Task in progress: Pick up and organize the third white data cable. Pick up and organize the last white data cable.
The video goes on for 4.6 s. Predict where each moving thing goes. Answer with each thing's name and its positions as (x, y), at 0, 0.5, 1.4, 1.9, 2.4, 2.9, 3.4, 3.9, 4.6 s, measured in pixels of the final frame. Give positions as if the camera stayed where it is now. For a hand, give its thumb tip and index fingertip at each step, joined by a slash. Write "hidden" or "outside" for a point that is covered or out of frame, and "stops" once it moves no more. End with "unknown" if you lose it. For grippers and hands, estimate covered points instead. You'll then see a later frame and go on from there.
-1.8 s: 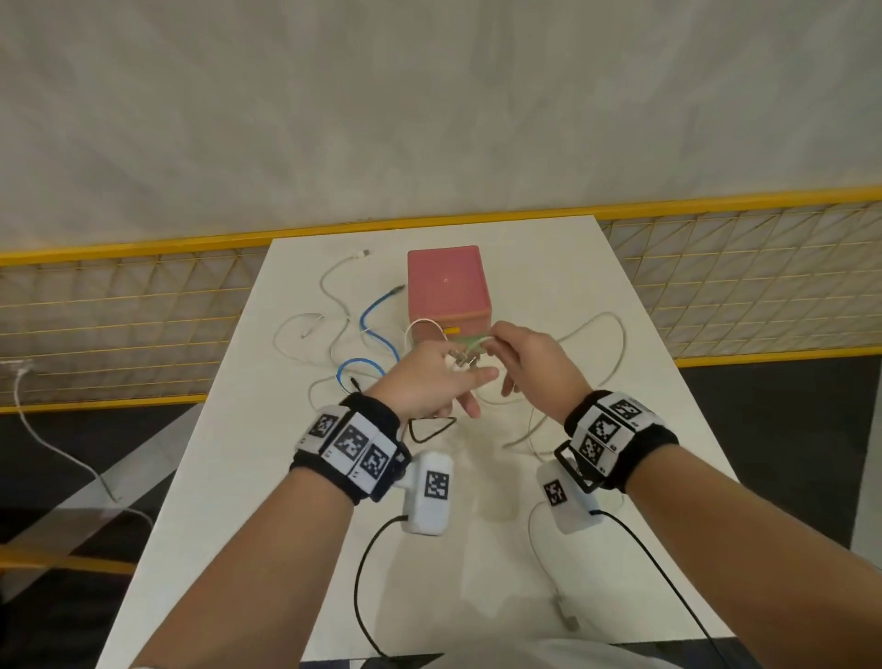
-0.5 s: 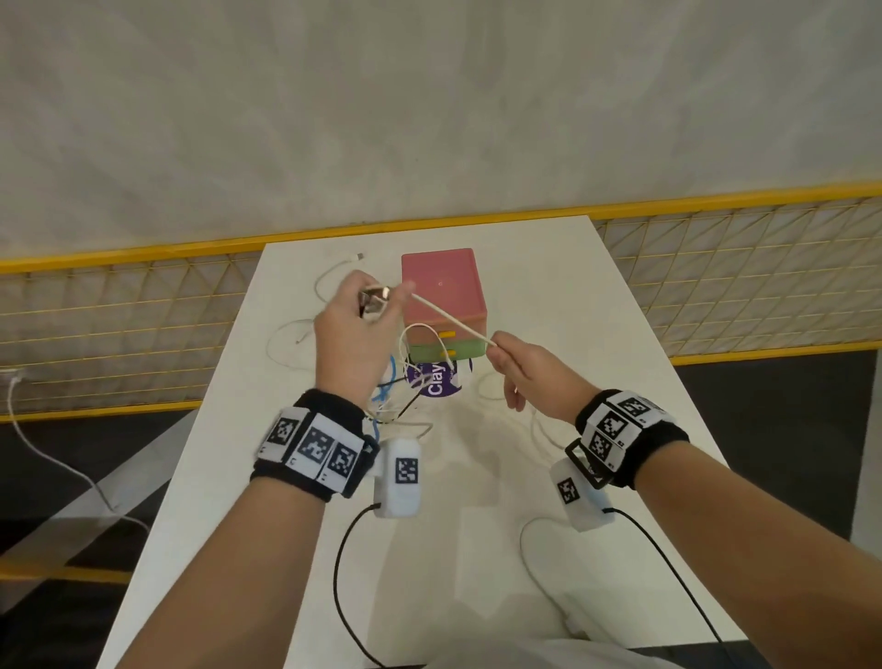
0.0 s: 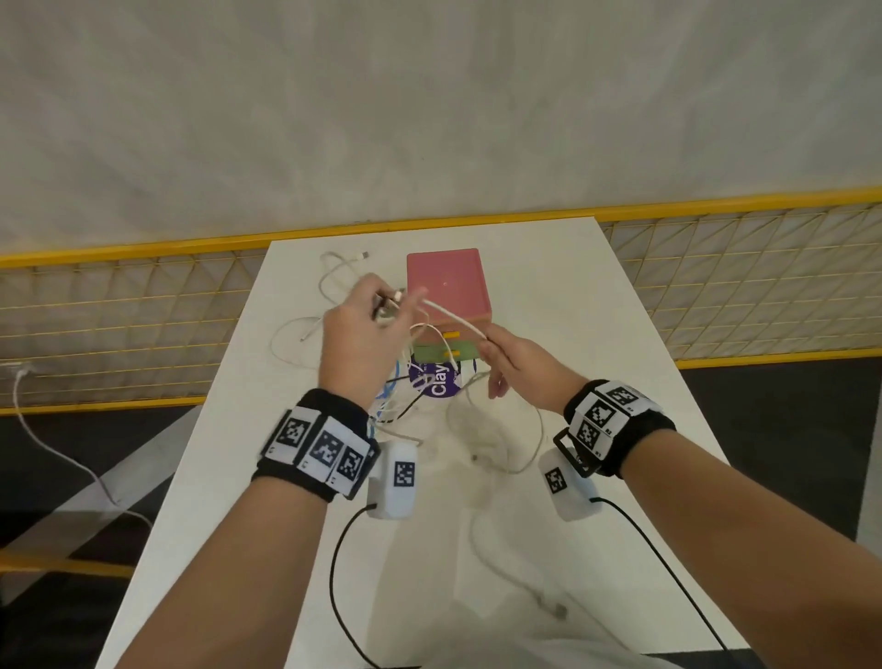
bundle of white, blue and black data cables: (393, 352) (409, 334) (435, 349) (400, 370) (399, 400) (413, 394) (452, 411) (387, 346) (411, 343)
white data cable: (455, 319) (469, 332) (471, 355) (482, 384) (487, 400) hidden hidden hidden hidden
white data cable: (496, 566) (496, 566) (496, 566) (496, 566) (448, 496) (493, 409) (485, 434) (456, 388) (451, 317)
left hand: (419, 287)/(394, 306) (448, 308)/(426, 325) (477, 343)/(461, 305) (438, 358)/(421, 369) (434, 388)/(418, 399) (453, 392)/(452, 377) (483, 434)/(481, 404) (425, 310)/(405, 311) (455, 330)/(440, 335)
right hand: (481, 341)/(468, 354) (488, 347)/(477, 364) (477, 348)/(467, 357) (459, 483)/(464, 468) (474, 502)/(453, 495) (507, 404)/(465, 402) (474, 417)/(449, 396) (449, 383)/(455, 397) (463, 314)/(469, 333)

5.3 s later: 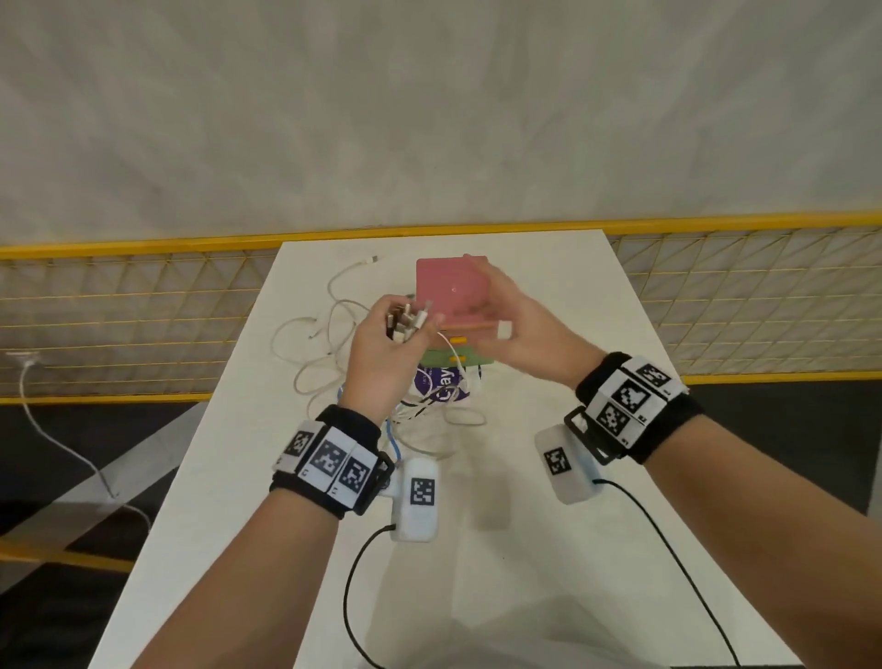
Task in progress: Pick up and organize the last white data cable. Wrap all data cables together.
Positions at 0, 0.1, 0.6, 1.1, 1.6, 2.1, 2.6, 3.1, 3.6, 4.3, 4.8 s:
bundle of white, blue and black data cables: (411, 331) (428, 326) (459, 347) (452, 328) (451, 337) (451, 382) (449, 324) (471, 363) (433, 306) (451, 311) (436, 298)
left hand: (440, 312)/(424, 308) (465, 305)/(449, 307) (474, 287)/(473, 319) (490, 314)/(472, 320) (451, 277)/(436, 303) (483, 329)/(480, 324) (394, 258)/(399, 259) (471, 312)/(476, 318) (356, 282)/(376, 287) (418, 267)/(387, 329) (406, 249)/(388, 313)
right hand: (465, 343)/(469, 259) (437, 394)/(439, 289) (437, 361)/(427, 371) (420, 370)/(413, 337) (412, 365)/(433, 369) (443, 359)/(440, 375) (494, 341)/(498, 365) (454, 346)/(468, 368) (490, 324)/(482, 333) (494, 330)/(498, 316) (441, 326)/(435, 278)

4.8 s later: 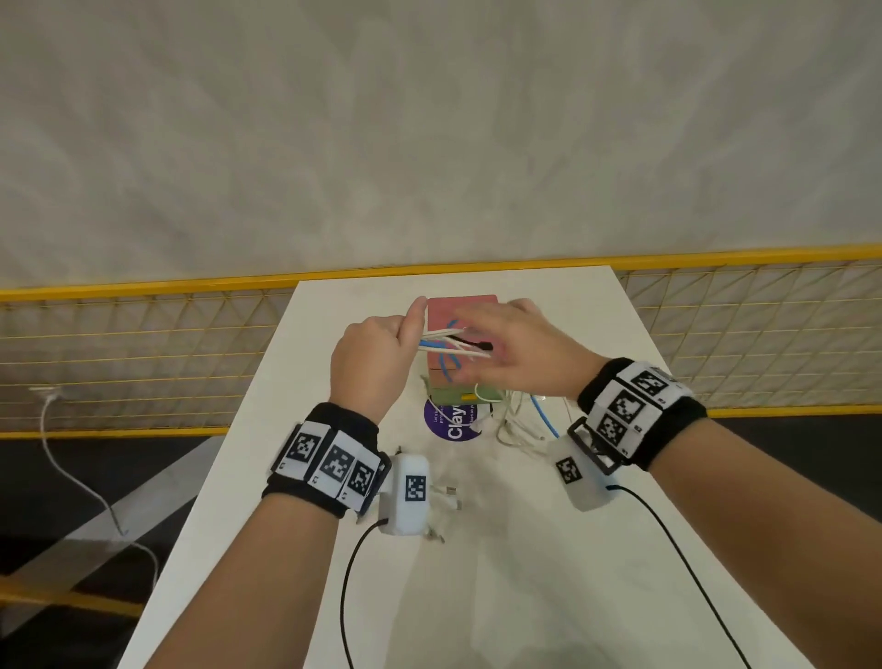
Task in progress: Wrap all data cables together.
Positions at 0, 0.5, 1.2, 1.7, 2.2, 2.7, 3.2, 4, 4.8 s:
bundle of white, blue and black data cables: (448, 343) (460, 376) (472, 322) (463, 329) (416, 277) (443, 267) (453, 258) (469, 307) (491, 344)
left hand: (419, 297)/(401, 358) (475, 325)/(465, 313) (429, 280)/(388, 327) (461, 288)/(413, 330) (349, 200)/(343, 263) (366, 203)/(345, 269) (382, 207)/(368, 268) (490, 322)/(459, 356) (464, 382)/(459, 384)
right hand: (453, 371)/(446, 323) (453, 373)/(452, 384) (517, 376)/(517, 369) (454, 328)/(462, 287) (533, 419)/(534, 422) (555, 407)/(574, 398) (563, 414)/(571, 339) (522, 300)/(502, 287) (544, 318)/(527, 298)

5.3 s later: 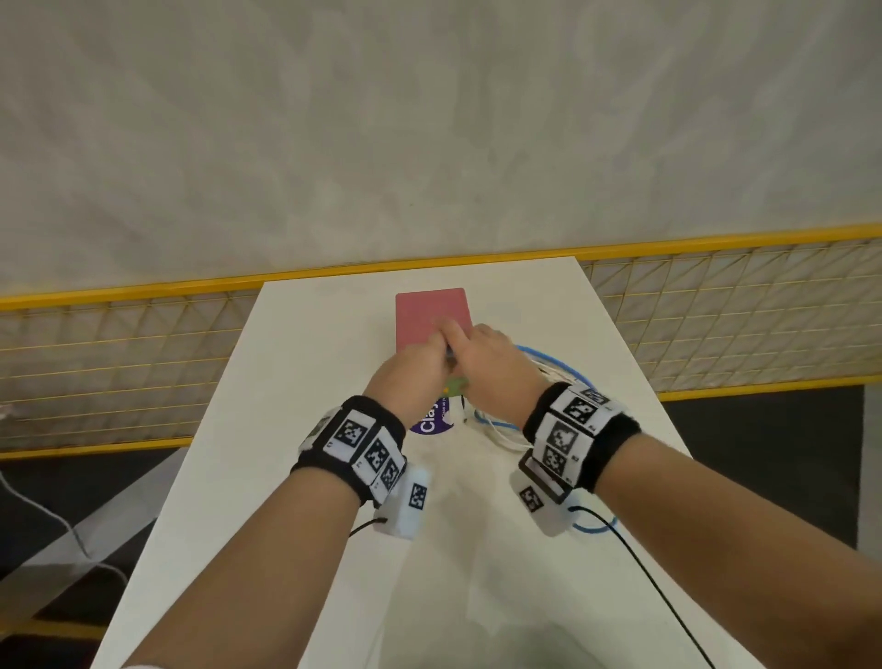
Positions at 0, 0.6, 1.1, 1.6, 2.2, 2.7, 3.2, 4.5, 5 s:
bundle of white, blue and black data cables: (496, 386) (460, 367) (481, 396) (482, 409) (452, 371) (475, 412) (450, 346) (358, 300) (394, 372)
left hand: (452, 352)/(447, 341) (464, 374)/(461, 354) (481, 308)/(485, 324) (495, 334)/(481, 346) (440, 310)/(433, 332) (503, 457)/(487, 366) (415, 329)/(425, 366) (370, 262)/(384, 302) (425, 354)/(400, 367)
right hand: (469, 371)/(441, 335) (454, 370)/(438, 342) (450, 366)/(455, 380) (442, 364)/(444, 366) (442, 380)/(432, 390) (459, 415)/(453, 430) (474, 395)/(472, 406) (390, 376)/(403, 303) (446, 363)/(439, 346)

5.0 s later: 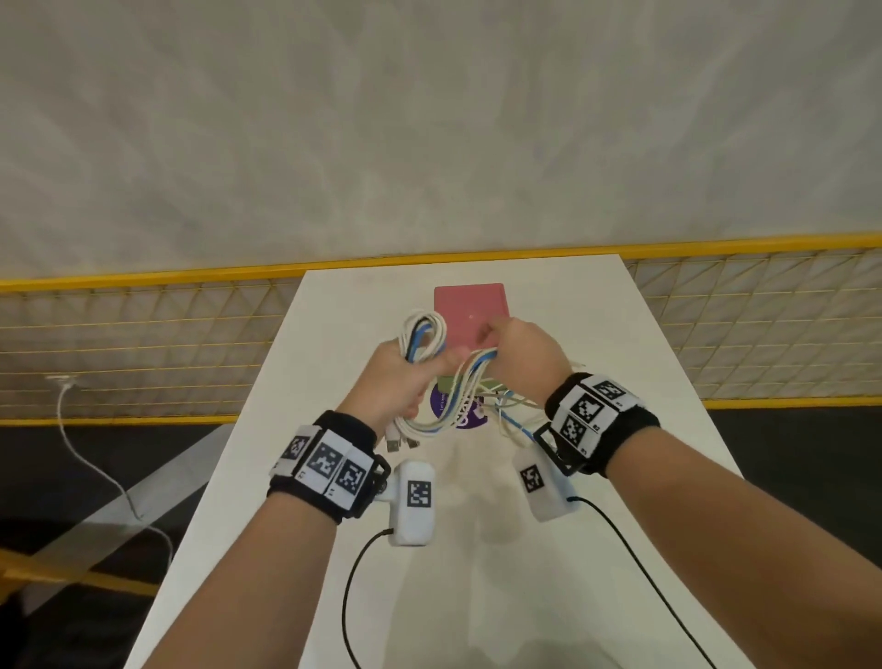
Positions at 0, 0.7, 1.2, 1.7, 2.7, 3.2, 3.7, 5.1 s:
bundle of white, blue and black data cables: (434, 366) (450, 350) (457, 361) (366, 308) (382, 305) (393, 322) (446, 375) (393, 343)
left hand: (467, 349)/(442, 361) (466, 329)/(448, 373) (499, 335)/(495, 352) (359, 243)/(365, 277) (402, 247)/(409, 301) (434, 293)/(420, 315) (485, 381)/(460, 381) (413, 294)/(410, 320)
right hand: (486, 358)/(479, 341) (507, 357)/(501, 365) (466, 376)/(463, 369) (513, 418)/(523, 396) (428, 372)/(418, 378) (464, 389)/(485, 389) (474, 362)/(463, 327) (474, 418)/(477, 419)

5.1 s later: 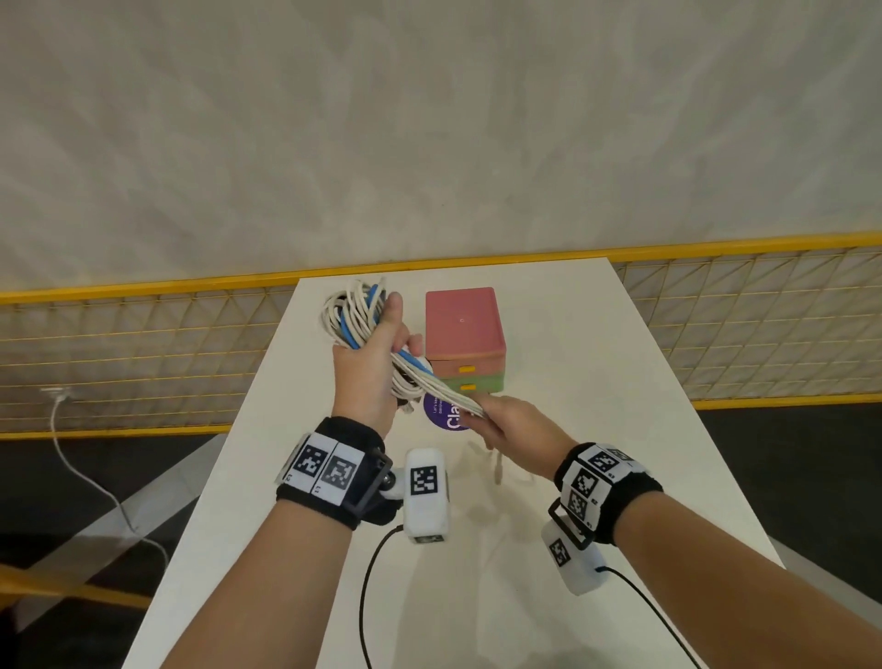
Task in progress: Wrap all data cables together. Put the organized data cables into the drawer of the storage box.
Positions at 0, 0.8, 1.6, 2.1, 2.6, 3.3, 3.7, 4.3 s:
bundle of white, blue and black data cables: (383, 345) (457, 405) (439, 383) (425, 374) (390, 352) (421, 376) (428, 353) (438, 362)
left hand: (401, 296)/(398, 322) (502, 402)/(472, 411) (466, 377)/(456, 377) (462, 339)/(453, 352) (422, 330)/(415, 330) (446, 363)/(436, 367) (443, 362)/(432, 350) (442, 371)/(437, 318)
right hand: (464, 418)/(468, 419) (501, 386)/(492, 394) (490, 371)/(486, 363) (451, 383)/(438, 360) (473, 398)/(463, 391) (465, 384)/(443, 372) (519, 371)/(513, 349) (471, 391)/(485, 372)

